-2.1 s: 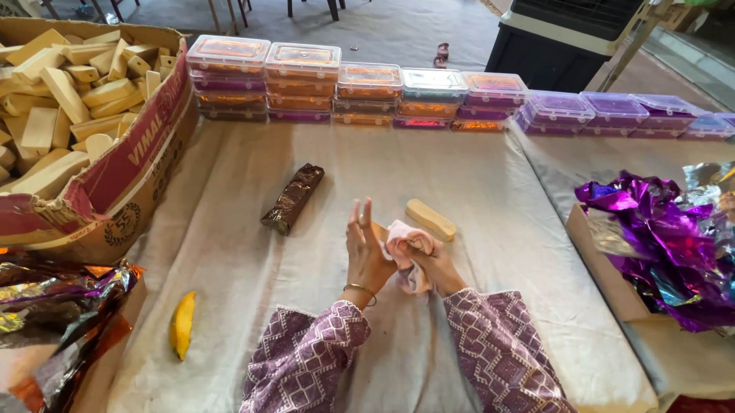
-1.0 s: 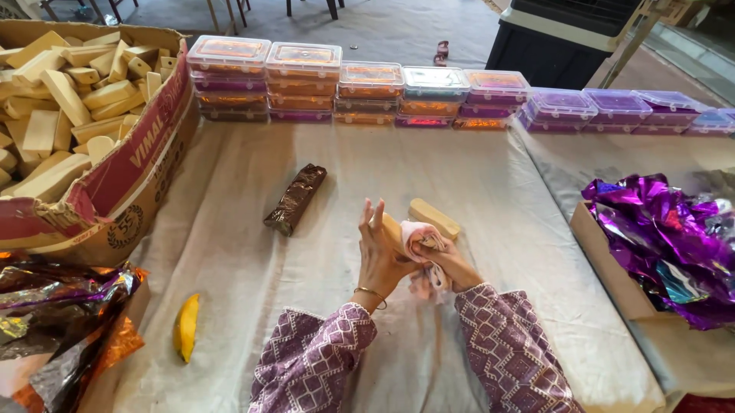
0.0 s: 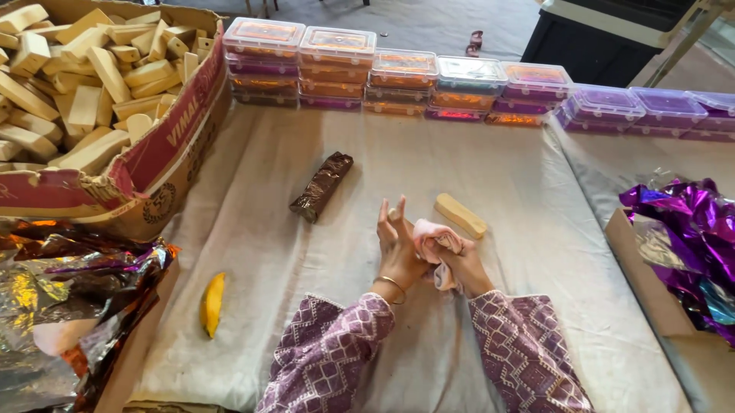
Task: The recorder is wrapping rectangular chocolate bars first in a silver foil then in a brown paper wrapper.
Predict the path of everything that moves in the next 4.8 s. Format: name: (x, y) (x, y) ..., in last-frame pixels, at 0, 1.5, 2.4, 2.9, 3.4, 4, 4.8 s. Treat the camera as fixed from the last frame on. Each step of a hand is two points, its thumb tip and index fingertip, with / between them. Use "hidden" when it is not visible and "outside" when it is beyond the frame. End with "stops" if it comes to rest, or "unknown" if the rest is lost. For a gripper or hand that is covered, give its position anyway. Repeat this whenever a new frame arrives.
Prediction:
pink cloth: (438, 247) (446, 240) (487, 221) (465, 227) (432, 231) (379, 194) (232, 181)
pale beige bar: (410, 233) (431, 250) (427, 211) (443, 213) (427, 203) (439, 222) (439, 222)
left hand: (442, 257)/(399, 199) (438, 238)/(420, 219) (423, 224)/(405, 202) (441, 247)/(436, 205) (432, 227)/(419, 199) (378, 213)/(369, 185) (395, 223)/(401, 174)
right hand: (434, 241)/(431, 229) (439, 248)/(436, 221) (499, 211)/(486, 204) (453, 231)/(454, 213) (441, 248)/(435, 222) (440, 241)/(449, 205) (481, 225)/(501, 201)

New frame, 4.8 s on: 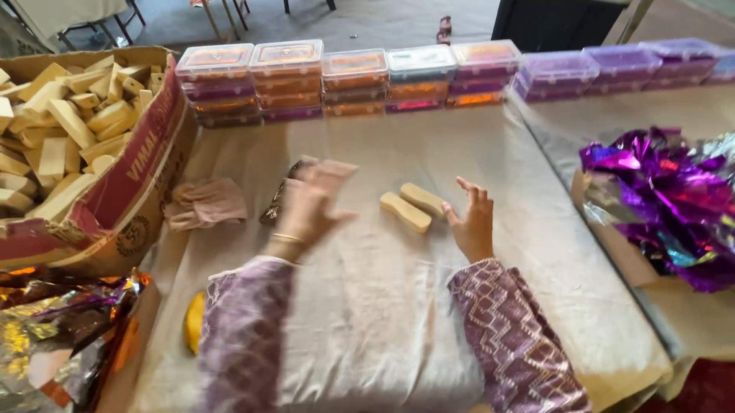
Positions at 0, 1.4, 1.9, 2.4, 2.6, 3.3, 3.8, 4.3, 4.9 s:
pale beige bar: (405, 212) (417, 216) (414, 218) (411, 214) (406, 219) (401, 217) (399, 215) (401, 219) (392, 219)
pale beige bar: (425, 201) (429, 181) (417, 207) (411, 206) (406, 208) (401, 207) (399, 206) (398, 209) (386, 211)
left hand: (354, 216)/(352, 168) (398, 226)/(386, 188) (399, 221)/(397, 197) (395, 217)/(390, 198) (392, 221)/(385, 200) (388, 222)/(381, 201) (387, 218)/(373, 191) (389, 222)/(376, 193) (373, 240)/(359, 203)
right hand: (444, 205)/(460, 179) (437, 198)/(445, 175) (427, 224)/(425, 192) (425, 221)/(423, 191) (420, 226)/(418, 193) (422, 224)/(421, 198) (421, 219)/(420, 193) (424, 222)/(424, 198) (416, 207)/(439, 170)

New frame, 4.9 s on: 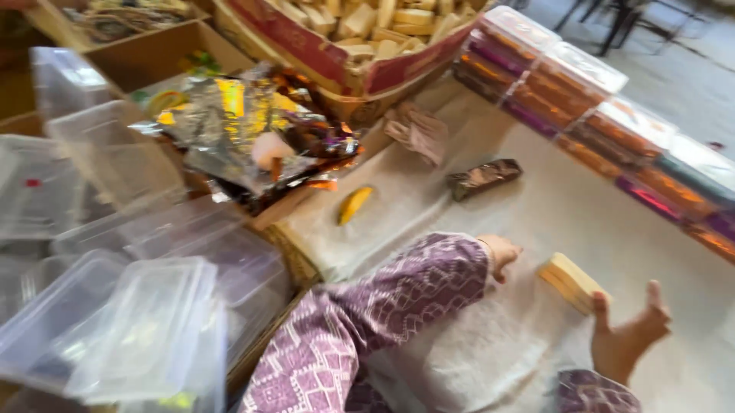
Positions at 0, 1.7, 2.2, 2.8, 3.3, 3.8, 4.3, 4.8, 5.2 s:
silver and brown foil sheet: hidden hidden hidden hidden hidden hidden (261, 160) (388, 135) (503, 281)
pale pink stone: (271, 150) (271, 150) (271, 150) (271, 150) (275, 163) (265, 142) (254, 116) (267, 132) (276, 145)
right hand: (592, 295)/(651, 289) (564, 309)/(563, 296) (558, 301)/(557, 288) (551, 309)/(547, 295) (484, 304)/(471, 281) (293, 156)/(297, 141) (312, 151)/(311, 146) (453, 121)/(455, 120) (613, 264)/(619, 261)

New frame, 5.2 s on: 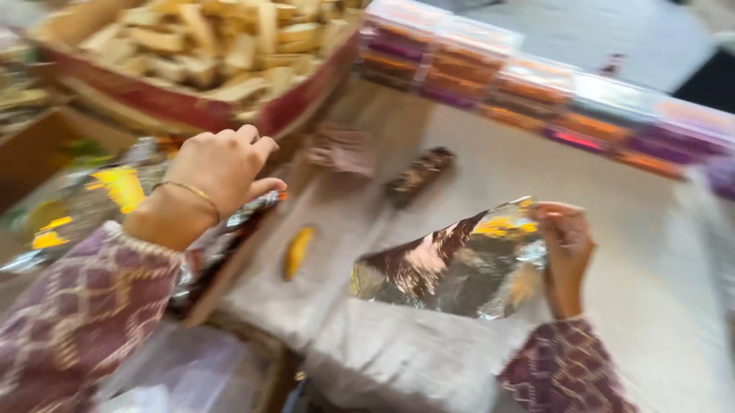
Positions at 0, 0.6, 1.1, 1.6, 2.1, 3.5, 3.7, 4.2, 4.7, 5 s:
pale beige bar: (532, 238) (532, 238) (532, 238) (532, 238) (532, 238) (532, 238) (533, 239) (539, 243) (544, 246) (545, 248)
silver and brown foil sheet: (454, 264) (506, 274) (509, 271) (510, 274) (510, 275) (501, 279) (506, 273) (502, 207) (490, 212) (496, 210)
pale pink stone: (179, 217) (200, 227) stops
left hand: (286, 193)/(262, 158) (562, 269)/(548, 259) (525, 239)/(518, 221) (522, 234)/(515, 231) (532, 244)/(527, 234) (544, 247)/(543, 246) (544, 240)/(540, 235) (537, 260)/(545, 222) (517, 238)/(525, 225) (518, 235)/(525, 226)
right hand: (540, 213)/(545, 207) (582, 245)/(583, 242) (577, 247)/(577, 243) (593, 248)/(595, 245) (564, 252)/(566, 243) (555, 250)/(550, 249) (567, 249)/(561, 248) (577, 246)/(564, 237) (541, 260)/(571, 227) (542, 262)/(558, 235)

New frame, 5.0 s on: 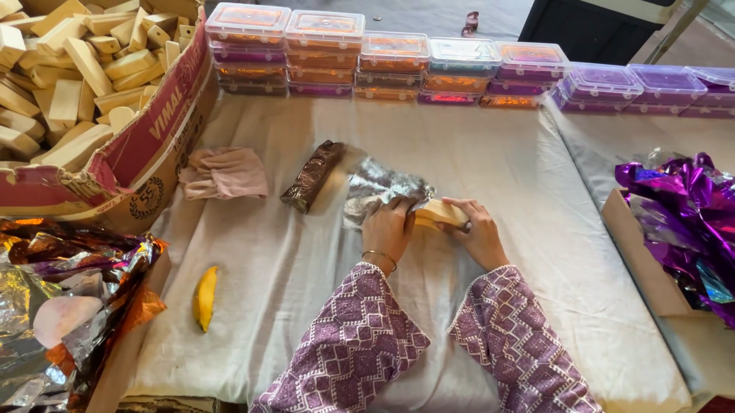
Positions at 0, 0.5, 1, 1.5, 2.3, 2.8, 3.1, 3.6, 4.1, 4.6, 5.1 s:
pale beige bar: (438, 221) (438, 222) (453, 198) (426, 222) (430, 233) (422, 230) (422, 231) (426, 234) (429, 232) (428, 228) (423, 225)
pale beige bar: (442, 211) (443, 213) (467, 187) (432, 211) (432, 221) (424, 216) (417, 219) (424, 225) (427, 224) (426, 217) (423, 218)
silver and brown foil sheet: (386, 192) (385, 199) (396, 201) (409, 191) (402, 199) (406, 219) (408, 210) (401, 215) (401, 216) (398, 207) (406, 210)
left hand: (411, 209)/(415, 199) (412, 211)/(413, 205) (429, 243)/(421, 219) (450, 253)/(440, 227) (410, 237)/(420, 210) (406, 237)/(403, 210) (405, 244)/(401, 211) (425, 265)/(406, 224) (422, 260)/(422, 219) (414, 243)/(416, 224) (410, 239)/(407, 223)
right hand: (442, 225)/(447, 196) (439, 230)/(443, 200) (464, 202)/(470, 182) (433, 226)/(435, 202) (433, 232)/(435, 214) (432, 223)/(438, 208) (425, 239)/(432, 204) (427, 242)/(435, 208) (428, 240)/(435, 204) (430, 243)/(432, 204) (432, 234)/(438, 209)

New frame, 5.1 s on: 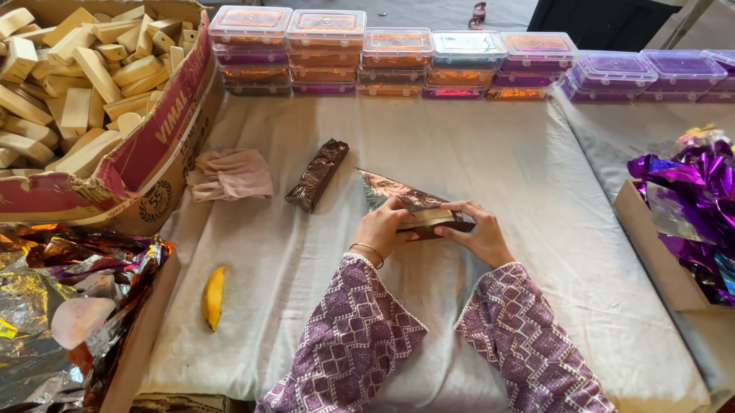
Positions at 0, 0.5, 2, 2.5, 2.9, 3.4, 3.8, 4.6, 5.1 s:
silver and brown foil sheet: (411, 206) (418, 217) (428, 218) (423, 218) (422, 212) (423, 217) (421, 217) (420, 217) (427, 215)
left hand: (416, 236)/(412, 219) (416, 224)/(406, 218) (431, 237)/(420, 222) (425, 230)/(418, 220) (418, 245)/(422, 210) (418, 248)/(420, 217) (408, 246)/(397, 206) (391, 202)/(366, 186) (402, 201)/(396, 202)
right hand: (437, 231)/(443, 205) (445, 220)/(451, 216) (453, 209)/(456, 204) (426, 244)/(429, 215) (436, 243)/(433, 208) (438, 247)/(435, 214) (438, 246)/(433, 211) (437, 246)/(430, 210) (438, 244)/(435, 204)

